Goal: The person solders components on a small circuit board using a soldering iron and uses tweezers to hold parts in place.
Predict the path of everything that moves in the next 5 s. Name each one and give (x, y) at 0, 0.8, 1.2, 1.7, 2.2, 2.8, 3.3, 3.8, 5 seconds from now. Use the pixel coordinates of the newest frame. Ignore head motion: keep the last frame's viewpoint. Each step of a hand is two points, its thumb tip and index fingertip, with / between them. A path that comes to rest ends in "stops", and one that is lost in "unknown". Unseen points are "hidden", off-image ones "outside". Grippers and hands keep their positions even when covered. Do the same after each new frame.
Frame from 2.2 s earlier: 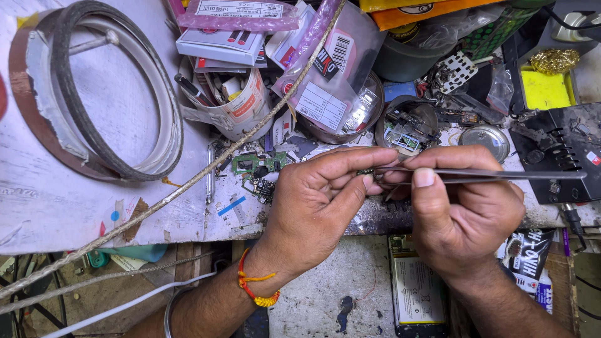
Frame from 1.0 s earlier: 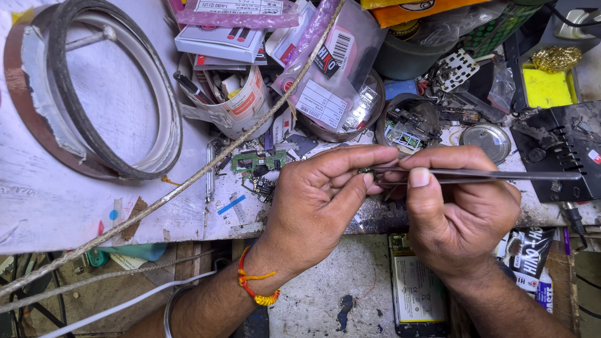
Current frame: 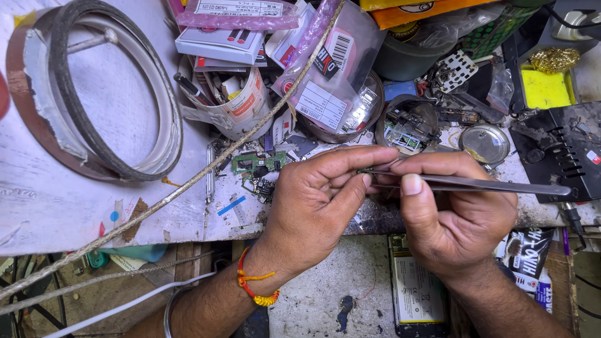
long metal tweezers: (470, 183) (475, 178) (475, 185) (475, 179) (470, 185) (481, 177) (492, 178) (491, 183) (485, 162)
left hand: (368, 176)/(390, 148) (370, 176)/(389, 150) (368, 176)/(389, 148) (369, 177)/(391, 150) (369, 177)/(390, 149) (369, 176)/(389, 148) (372, 183)/(388, 135) (372, 183)/(388, 136) (367, 176)/(390, 145)
right hand: (415, 173)/(411, 169) (415, 169)/(411, 164) (418, 174)/(414, 166) (418, 170)/(411, 166) (412, 174)/(407, 167) (425, 166)/(419, 163) (450, 167)/(443, 159) (445, 170)/(440, 161) (431, 163)/(419, 159)

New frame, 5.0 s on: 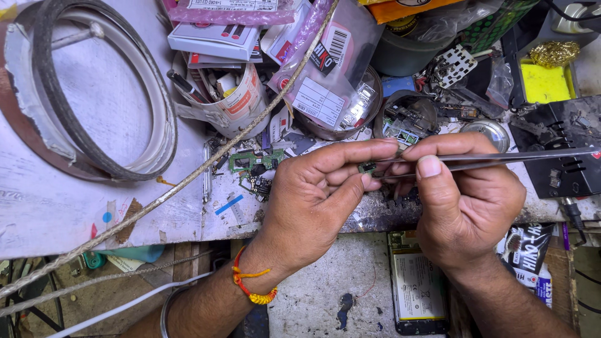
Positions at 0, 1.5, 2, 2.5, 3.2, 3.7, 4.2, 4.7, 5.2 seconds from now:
small green circuit board: (367, 168) (376, 153) (374, 153) (371, 155) stops
long metal tweezers: (486, 159) (495, 168) (487, 181) (486, 179) (489, 169) (486, 173) (491, 174) (483, 173) (488, 180)
left hand: (367, 173)/(390, 142) (375, 171)/(378, 123) (374, 171)/(375, 129) (372, 168)/(367, 138) stops
right hand: (431, 160)/(419, 156) (465, 158)/(459, 154) (443, 158)/(466, 150) (438, 155)/(455, 152) (430, 151)/(442, 151) (435, 152)/(447, 152) (434, 152)/(448, 147) (426, 154)/(437, 151) (430, 155)/(445, 148)

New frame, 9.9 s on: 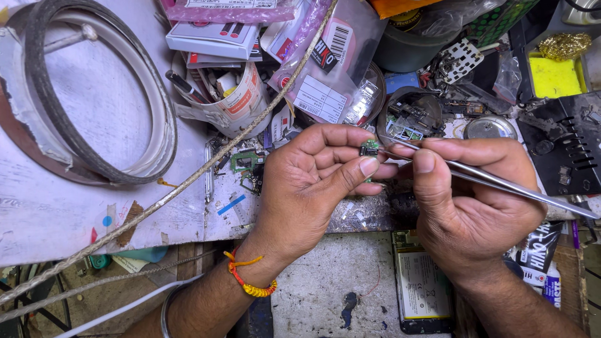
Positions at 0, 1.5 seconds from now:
long metal tweezers: (487, 179) (472, 179)
right hand: (426, 153)/(443, 149) (413, 155)/(427, 150)

